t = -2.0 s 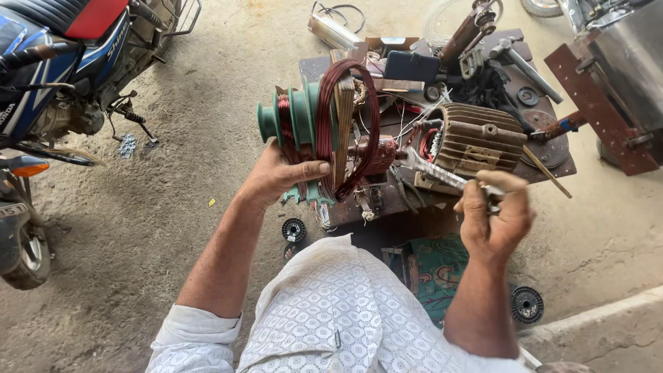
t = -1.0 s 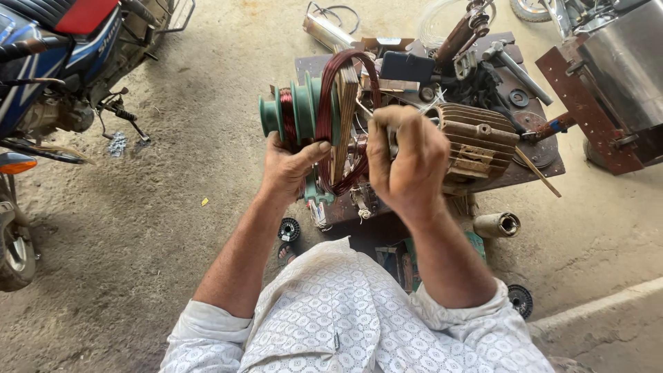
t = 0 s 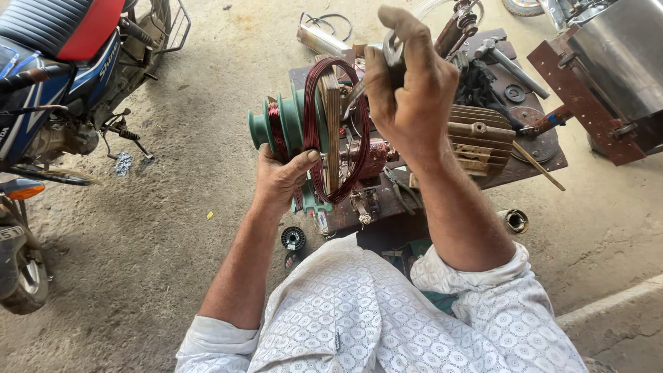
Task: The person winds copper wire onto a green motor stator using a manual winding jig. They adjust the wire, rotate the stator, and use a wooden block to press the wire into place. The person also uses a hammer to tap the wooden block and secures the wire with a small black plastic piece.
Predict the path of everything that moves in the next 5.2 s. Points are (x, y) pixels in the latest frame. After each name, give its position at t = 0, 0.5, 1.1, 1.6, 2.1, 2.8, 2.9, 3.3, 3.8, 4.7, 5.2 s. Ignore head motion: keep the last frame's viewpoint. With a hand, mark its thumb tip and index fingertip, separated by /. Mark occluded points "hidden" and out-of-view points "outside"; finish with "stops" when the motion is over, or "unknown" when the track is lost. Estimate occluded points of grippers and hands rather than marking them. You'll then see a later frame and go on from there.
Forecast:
steel open-end wrench: (368, 81) (383, 109) (356, 149) (392, 138) (376, 62) (373, 161) (414, 171) (397, 180) (400, 175) stops
green stepped coil former: (285, 124) (282, 121) (282, 119) (279, 118) (281, 124) (279, 113) (282, 111) (281, 107) (286, 113) (275, 97) (304, 90)
large copper wire coil: (337, 130) (330, 126) (333, 123) (332, 122) (335, 128) (330, 115) (332, 112) (332, 109) (335, 118) (330, 100) (355, 91)
left hand: (314, 154)/(310, 148) (312, 149)/(306, 141) (312, 144)/(304, 137) (309, 145)/(305, 140) (313, 154)/(307, 145) (313, 142)/(302, 129) (313, 139)/(308, 128) (311, 137)/(306, 129) (316, 141)/(310, 136) (306, 130)/(302, 119) (334, 118)/(327, 103)
right hand: (373, 44)/(384, 17) (368, 89)/(374, 90) (357, 183)/(366, 183) (425, 150)/(420, 152) (371, 47)/(364, 27) (374, 182)/(381, 179) (400, 185)/(412, 178) (394, 180)/(406, 167) (349, 100)/(350, 80) (335, 87)/(335, 80) (365, 85)/(360, 67)

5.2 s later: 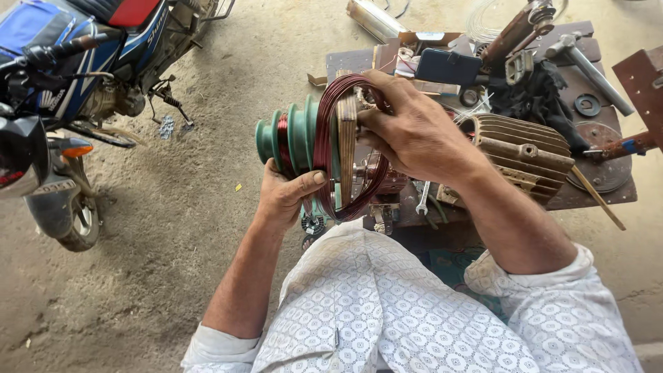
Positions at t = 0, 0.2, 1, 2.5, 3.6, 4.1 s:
green stepped coil former: (291, 140) (292, 135) (274, 145) (258, 138) (258, 136) (269, 136)
large copper wire coil: (350, 145) (351, 142) (331, 152) (317, 148) (319, 148) (328, 143)
left hand: (320, 176)/(318, 153) (322, 174)/(319, 150) (301, 181)/(300, 160) (289, 175)/(287, 155) (289, 177)/(285, 145) (301, 172)/(296, 138)
right hand: (362, 138)/(358, 118) (357, 131)/(357, 120) (342, 146)/(339, 126) (323, 137)/(325, 118) (325, 131)/(331, 125) (339, 131)/(335, 111)

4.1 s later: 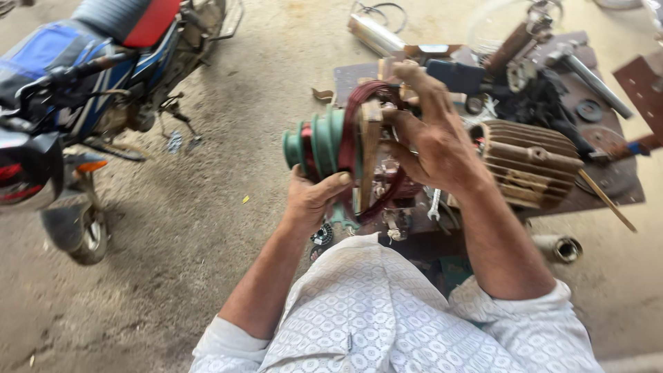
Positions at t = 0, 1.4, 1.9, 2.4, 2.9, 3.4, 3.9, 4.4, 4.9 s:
left hand: (347, 177)/(339, 147) (345, 181)/(340, 163) (347, 176)/(341, 152) (350, 179)/(343, 159) (353, 182)/(347, 163) (349, 184)/(346, 170) (343, 179)/(338, 159) (336, 178)/(333, 164) (338, 177)/(335, 164)
right hand: (381, 139)/(379, 121) (377, 141)/(380, 124) (475, 147)/(485, 151) (501, 165)/(509, 173) (439, 189)/(445, 184) (388, 161)/(390, 131) (376, 150)/(374, 120) (368, 153)/(376, 119) (370, 154)/(376, 120)

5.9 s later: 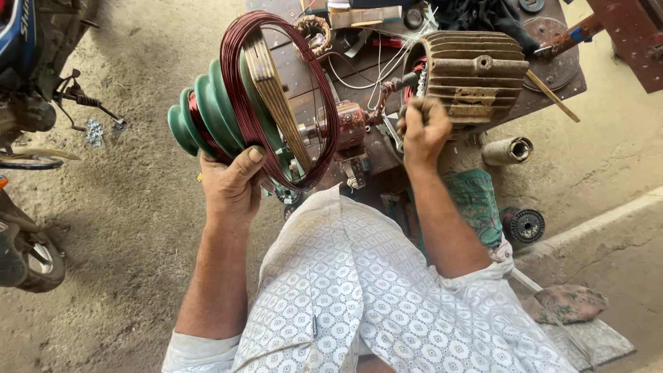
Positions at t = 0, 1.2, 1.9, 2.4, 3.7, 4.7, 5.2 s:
green stepped coil former: (209, 118) (198, 135) (191, 135) (164, 141) (179, 171) (213, 139) (211, 129)
large copper wire coil: (280, 99) (272, 130) (274, 207) (277, 203) (260, 206) (296, 203) (259, 190)
left hand: (261, 152)/(249, 123) (245, 173)/(236, 137) (196, 155)/(226, 170) (172, 163)/(201, 164) (188, 179)/(209, 189) (227, 167)/(243, 156) (254, 209)/(250, 161)
right hand: (411, 106)/(410, 105) (279, 99)/(281, 67) (298, 197)/(291, 160) (294, 186)/(285, 155) (276, 196)/(267, 171) (326, 173)/(318, 152) (278, 177)/(271, 160)

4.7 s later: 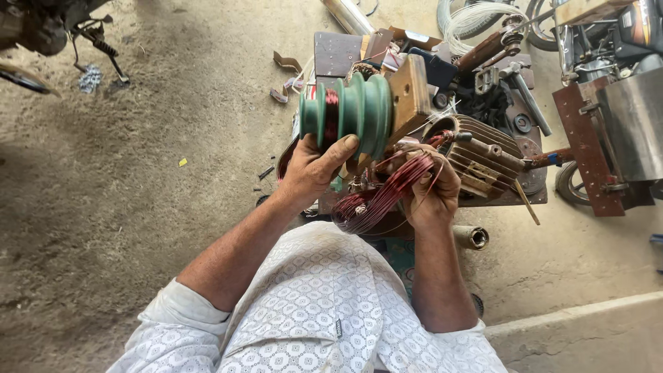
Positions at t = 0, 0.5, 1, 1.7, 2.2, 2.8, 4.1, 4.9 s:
green stepped coil former: (346, 115) (351, 106) (357, 105) (373, 115) (352, 114) (359, 115) (373, 116) (357, 124)
large copper wire coil: (383, 194) (368, 170) (377, 171) (394, 176) (382, 180) (387, 180) (380, 181) (382, 187)
left hand: (350, 141)/(357, 139) (362, 182)/(359, 145) (370, 170)/(372, 132) (387, 175)/(384, 127) (381, 172)/(367, 137) (381, 170)/(380, 141) (386, 169)/(380, 147) (381, 183)/(378, 156)
right hand: (423, 176)/(424, 157) (391, 164)/(393, 148) (445, 188)/(444, 185) (408, 179)/(406, 177) (470, 175)/(465, 165) (435, 119)/(433, 104) (413, 162)/(416, 161) (436, 142)/(450, 130)

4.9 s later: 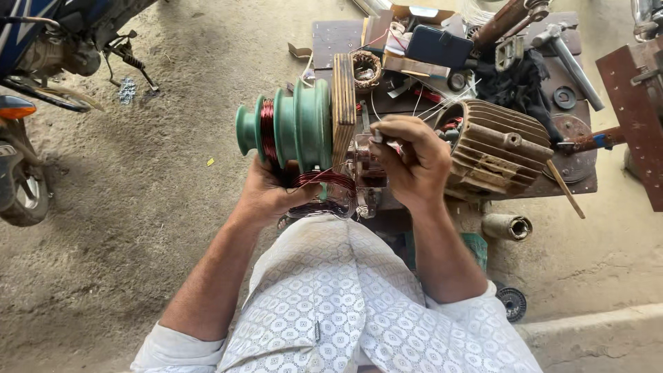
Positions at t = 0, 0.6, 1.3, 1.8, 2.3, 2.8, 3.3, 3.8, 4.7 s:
green stepped coil former: (286, 126) (287, 124) (282, 125) (280, 124) (276, 123) (279, 122) (283, 120) (291, 118) (260, 128)
large copper wire coil: (321, 194) (319, 192) (319, 193) (317, 192) (314, 190) (315, 189) (317, 188) (305, 182) (249, 225)
wooden jig bar with holes: (343, 112) (343, 112) (343, 112) (343, 112) (343, 112) (343, 112) (343, 112) (344, 103) (306, 117)
small metal nut: (376, 136) (360, 123) (353, 121) (351, 119) (349, 122) hidden hidden hidden hidden
left hand: (319, 189)/(315, 159) (319, 186)/(316, 170) (315, 185)/(311, 165) (316, 184)/(309, 163) (312, 181)/(305, 156) (313, 180)/(311, 163) (315, 180)/(310, 172) (315, 168)/(310, 170) (281, 194)/(288, 174)
right hand: (373, 141)/(382, 127) (354, 130)/(360, 112) (353, 115)/(349, 116) (361, 106)/(359, 126) (353, 125)/(348, 115) (353, 118)/(339, 132) (351, 115)/(345, 128) (359, 114)/(342, 133) (223, 241)/(243, 213)

